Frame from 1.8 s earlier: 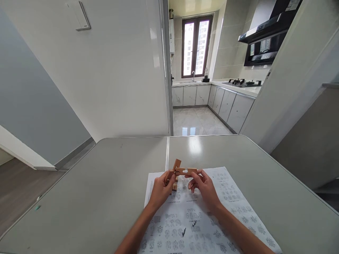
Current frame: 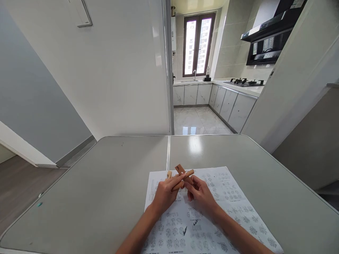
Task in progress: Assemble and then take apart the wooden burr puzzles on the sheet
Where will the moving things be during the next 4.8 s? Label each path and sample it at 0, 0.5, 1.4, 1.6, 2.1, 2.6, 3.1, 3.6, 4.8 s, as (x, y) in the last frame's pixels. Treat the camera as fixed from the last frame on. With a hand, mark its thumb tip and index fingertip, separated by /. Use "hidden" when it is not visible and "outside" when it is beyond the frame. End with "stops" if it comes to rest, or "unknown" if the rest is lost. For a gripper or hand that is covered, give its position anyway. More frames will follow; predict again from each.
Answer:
left hand: (178, 185)/(186, 174) (181, 186)/(187, 176) (181, 183)/(185, 176) (180, 180)/(179, 173) (164, 165)/(170, 177) (169, 168)/(172, 172) (170, 169)/(173, 173) (174, 173)/(178, 173) (178, 175)/(177, 174)
right hand: (185, 182)/(186, 188) (185, 183)/(186, 187) (184, 181)/(184, 185) (186, 179)/(185, 181) (186, 179)/(186, 182) (184, 183)/(186, 189) (183, 185)/(189, 191) (183, 185)/(188, 193) (184, 188)/(183, 193)

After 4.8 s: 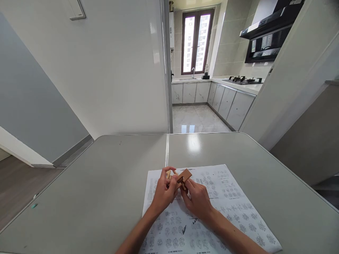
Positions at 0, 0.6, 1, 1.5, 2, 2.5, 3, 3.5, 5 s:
dark wooden burr puzzle: (182, 178) (181, 177) (181, 176) (180, 177) (177, 178) (176, 179) (175, 177) (187, 167) (220, 161)
left hand: (177, 174)/(176, 173) (176, 173)/(175, 173) (178, 174)/(171, 169) (181, 180)/(173, 164) (185, 187)/(178, 174) (186, 189)/(179, 173) (183, 187)/(176, 169) (163, 166)/(160, 163) (169, 172)/(168, 170)
right hand: (183, 187)/(182, 192) (185, 185)/(185, 191) (185, 184)/(186, 189) (184, 182)/(186, 189) (181, 185)/(180, 195) (181, 185)/(181, 194) (182, 183)/(177, 190) (193, 170)/(188, 178) (219, 163)/(220, 166)

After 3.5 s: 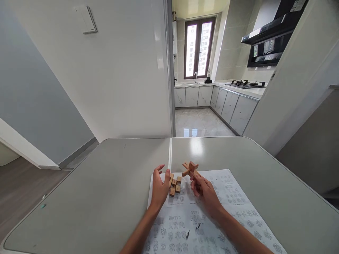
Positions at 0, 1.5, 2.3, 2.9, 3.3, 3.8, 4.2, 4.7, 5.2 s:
dark wooden burr puzzle: (191, 170) (224, 166) stops
light wooden burr puzzle: (175, 186) (175, 186) (175, 186) (181, 187) (183, 185) (182, 183) stops
left hand: (167, 169)/(164, 166) (173, 175)/(172, 173) (163, 177)/(167, 173) (175, 184)/(176, 174) (180, 195)/(179, 181) (177, 187)/(178, 172) (178, 188)/(178, 173) (182, 190)/(180, 174) (184, 193)/(182, 176)
right hand: (196, 173)/(191, 181) (223, 167)/(224, 171) (201, 170)/(202, 179) (186, 199)/(181, 177) (188, 195)/(185, 178) (191, 180)/(190, 168) (188, 184)/(186, 181) (187, 183)/(184, 178) (188, 182)/(184, 178)

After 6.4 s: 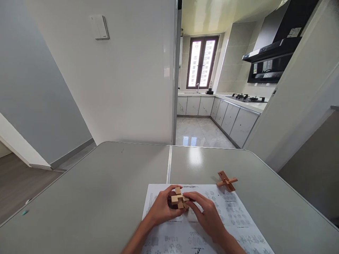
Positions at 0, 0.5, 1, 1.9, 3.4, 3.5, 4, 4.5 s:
light wooden burr puzzle: (179, 199) (182, 196) (179, 196) (181, 190) (184, 193) (184, 193) (184, 192) (187, 192)
left hand: (186, 211)/(183, 191) (181, 207)/(181, 187) (175, 205)/(174, 187) (180, 196)/(178, 198) (183, 199)/(180, 200) (183, 199)/(180, 199) (183, 198)/(180, 199) (186, 201)/(182, 202)
right hand: (189, 201)/(183, 197) (194, 192)/(189, 191) (197, 188)/(191, 188) (193, 191)/(189, 190) (190, 192)/(189, 206) (190, 192)/(188, 206) (195, 189)/(190, 198) (196, 188)/(194, 199)

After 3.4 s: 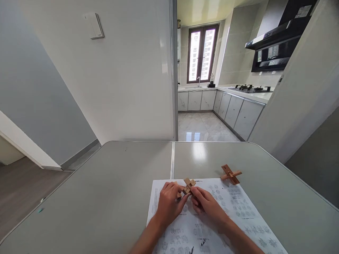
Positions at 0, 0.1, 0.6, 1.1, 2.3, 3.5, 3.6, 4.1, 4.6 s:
light wooden burr puzzle: (188, 188) (187, 188) (188, 187) (190, 186) (189, 191) (171, 176) (171, 176) (177, 180) (186, 184)
left hand: (187, 193)/(184, 194) (187, 193)/(184, 194) (186, 193)/(183, 193) (190, 196)/(185, 196) (195, 202)/(191, 184) (177, 178)/(168, 169) (178, 179)/(169, 169) (183, 184)/(173, 169) (192, 195)/(183, 175)
right hand: (193, 187)/(193, 200) (193, 187)/(192, 200) (197, 183)/(194, 192) (199, 183)/(197, 193) (195, 186)/(196, 199) (186, 210)/(176, 193) (186, 210)/(176, 194) (187, 199)/(186, 196) (197, 186)/(193, 182)

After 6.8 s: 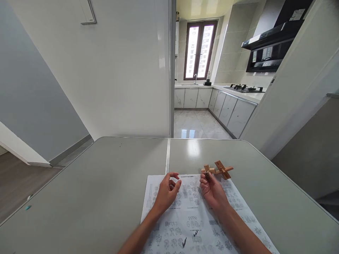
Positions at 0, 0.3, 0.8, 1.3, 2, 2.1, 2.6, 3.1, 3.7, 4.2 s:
left hand: (182, 180)/(180, 177) (178, 177)/(179, 179) (180, 179)/(179, 184) stops
right hand: (207, 172)/(206, 174) (206, 171)/(205, 174) (185, 184)/(186, 191) stops

